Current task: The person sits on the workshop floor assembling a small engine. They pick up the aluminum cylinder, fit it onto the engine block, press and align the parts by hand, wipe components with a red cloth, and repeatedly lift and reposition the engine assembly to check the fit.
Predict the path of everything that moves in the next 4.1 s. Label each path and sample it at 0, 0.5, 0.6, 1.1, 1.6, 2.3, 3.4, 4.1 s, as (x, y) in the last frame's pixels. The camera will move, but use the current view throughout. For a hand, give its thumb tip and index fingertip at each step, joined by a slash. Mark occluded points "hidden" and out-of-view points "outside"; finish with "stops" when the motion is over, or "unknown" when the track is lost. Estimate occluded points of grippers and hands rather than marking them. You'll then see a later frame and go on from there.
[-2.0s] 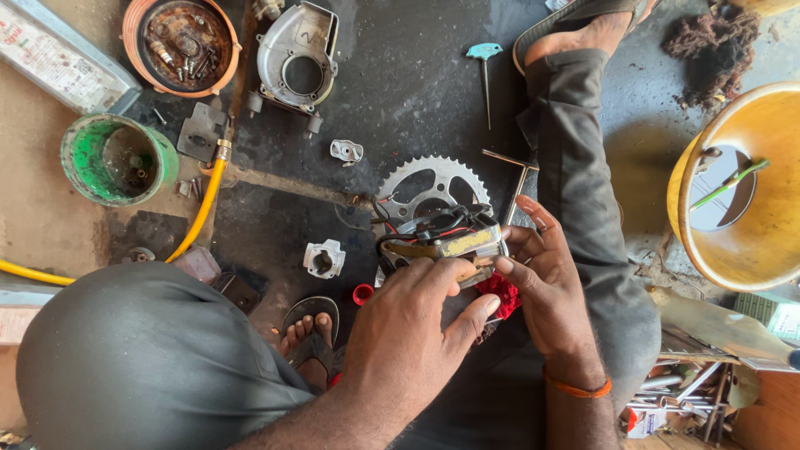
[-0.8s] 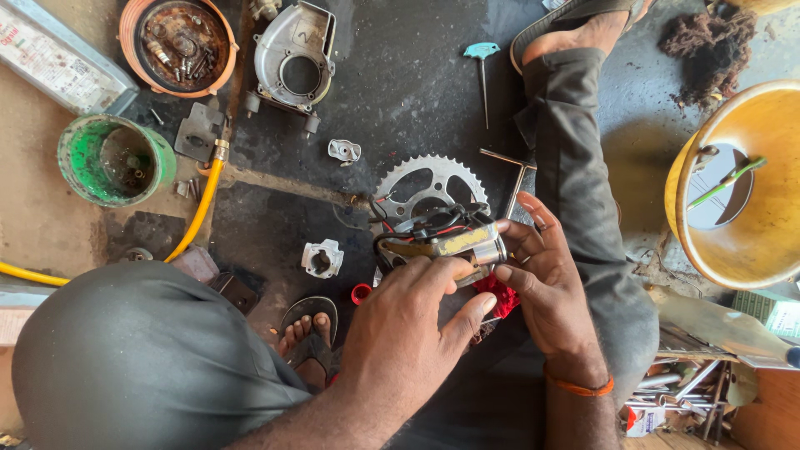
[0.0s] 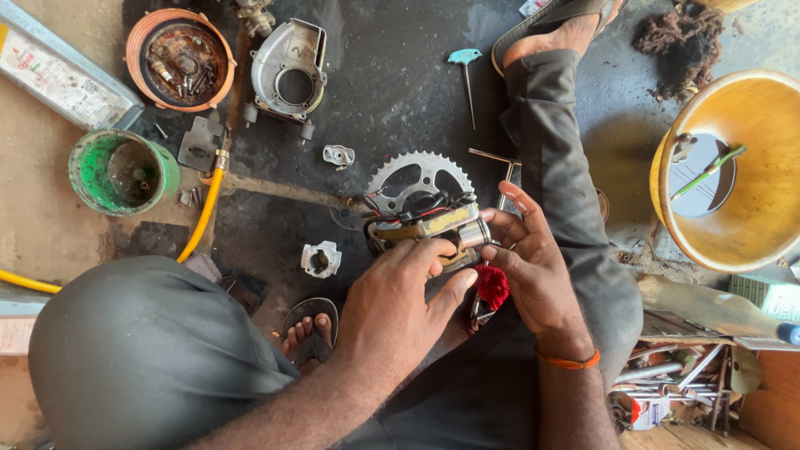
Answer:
engine block with piston and wires: (428, 233) (428, 231) (428, 230) (424, 225) (432, 221) (414, 223) stops
left hand: (471, 279)/(451, 251) (473, 278)/(454, 248) (479, 277)/(467, 238) (476, 256)/(462, 219) (469, 250)/(458, 229) (461, 257)/(449, 233) (467, 259)/(454, 221) (469, 253)/(456, 209)
right hand: (486, 253)/(504, 185) (490, 254)/(505, 191) (494, 255)/(507, 194) (495, 241)/(506, 185) (494, 234)/(501, 187) (500, 221)/(499, 187) (488, 231)/(487, 186) (481, 253)/(481, 192)

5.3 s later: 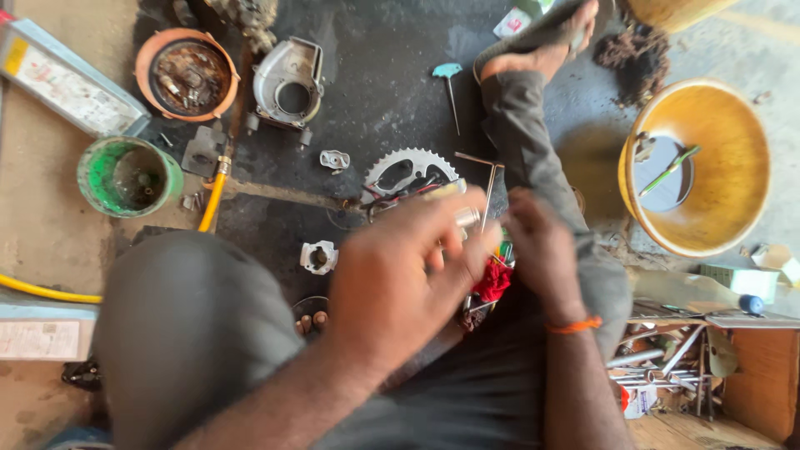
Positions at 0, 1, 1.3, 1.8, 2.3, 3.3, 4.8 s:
finned aluminum cylinder: (319, 257) (319, 257) (319, 257) (319, 257) (319, 257) (338, 197) (574, 359)
red cloth: (494, 280) (553, 311) (536, 293) (498, 291) (473, 256) (467, 242) (467, 242)
left hand: (486, 239)/(472, 210) (544, 287)/(551, 296) (548, 289)/(553, 307) (476, 267)/(497, 279) (337, 244)/(295, 250) (367, 303)/(296, 220) (587, 440)/(628, 359)
right hand: (497, 208)/(505, 190) (566, 362)/(550, 343) (528, 377)/(529, 345) (484, 337)/(495, 300) (452, 297)/(466, 261) (595, 394)/(553, 340) (628, 436)/(614, 329)

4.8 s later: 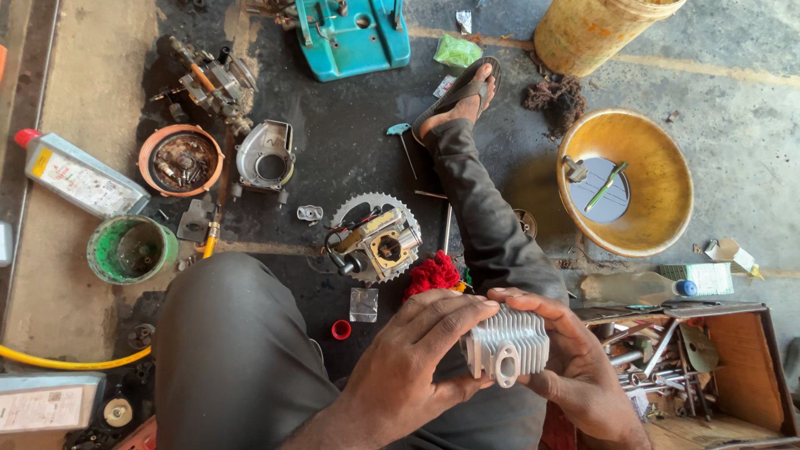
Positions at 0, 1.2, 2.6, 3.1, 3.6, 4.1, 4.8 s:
finned aluminum cylinder: (506, 344) (468, 329) (444, 231) stops
left hand: (487, 385)/(488, 306) (431, 305)/(465, 349) (421, 244)/(402, 234) (419, 248)/(406, 231) (419, 247)/(408, 229) (414, 251)/(401, 223) (419, 247)/(399, 217)
right hand: (522, 380)/(510, 302) (477, 357)/(470, 282) (445, 209)/(437, 204) stops

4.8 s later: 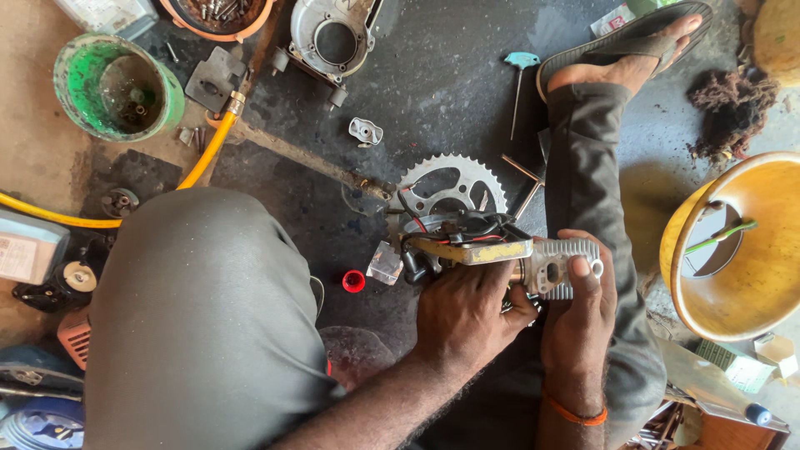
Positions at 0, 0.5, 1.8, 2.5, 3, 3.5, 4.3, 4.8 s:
left hand: (520, 290)/(517, 244) (517, 291)/(516, 250) (516, 292)/(511, 242) (518, 290)/(512, 245) (516, 293)/(504, 259) (518, 291)/(515, 255) stops
right hand: (584, 259)/(569, 233) (583, 256)/(558, 244) (586, 259)/(564, 246) (591, 259)/(568, 243) (588, 257)/(569, 241) (588, 256)/(565, 243) stops

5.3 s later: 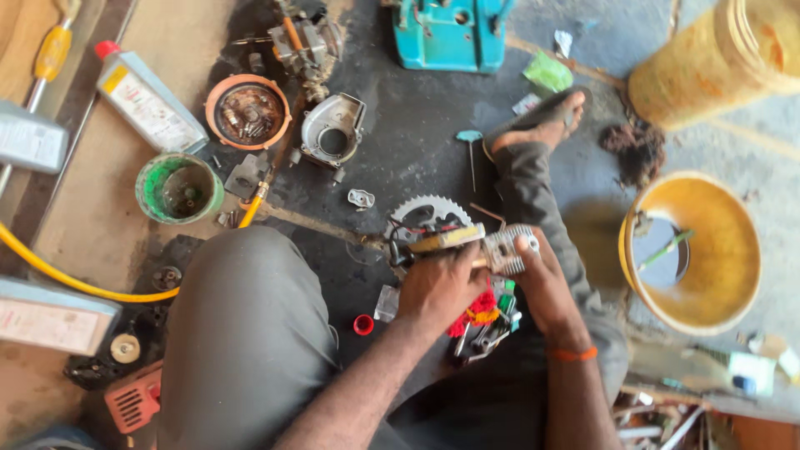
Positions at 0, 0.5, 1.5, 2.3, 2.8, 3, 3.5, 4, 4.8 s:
finned aluminum cylinder: (510, 249) (509, 252) (493, 259) (468, 271) (471, 269) (472, 269) (468, 270) (478, 265) (466, 269)
left hand: (485, 272)/(478, 233) (485, 275)/(475, 242) (457, 273)/(454, 259) (468, 266)/(474, 264) (466, 262)/(471, 268) (465, 260)/(470, 267) (461, 263)/(461, 275) (458, 307)/(404, 263) (463, 299)/(423, 272)
right hand: (525, 236)/(505, 231) (524, 236)/(501, 239) (518, 250)/(502, 235) (495, 254)/(459, 256) (492, 256)/(460, 256) (492, 255)/(461, 256) (481, 262)/(477, 246) (461, 271)/(500, 243) (452, 276)/(487, 246)

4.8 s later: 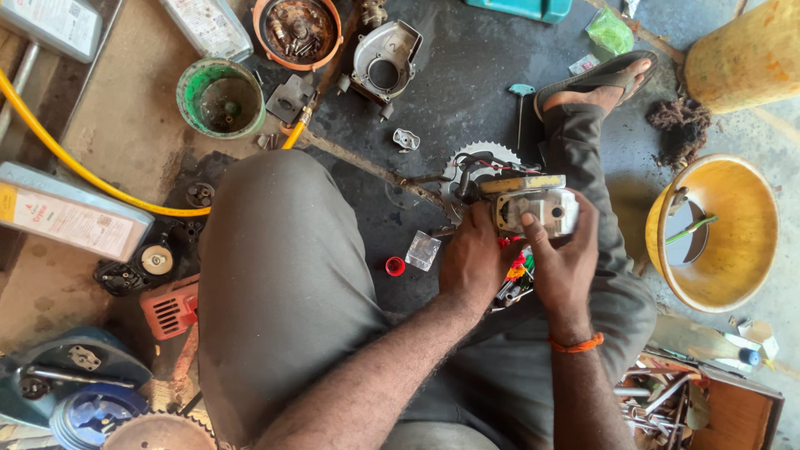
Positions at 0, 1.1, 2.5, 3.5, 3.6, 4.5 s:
left hand: (524, 242)/(487, 212) (510, 235)/(481, 226) (521, 234)/(491, 233) (507, 230)/(491, 234) (507, 231)/(492, 233) (510, 239)/(496, 236)
right hand: (526, 217)/(562, 192) (509, 214)/(563, 193) (512, 210)/(565, 196) (506, 212)/(560, 196) stops

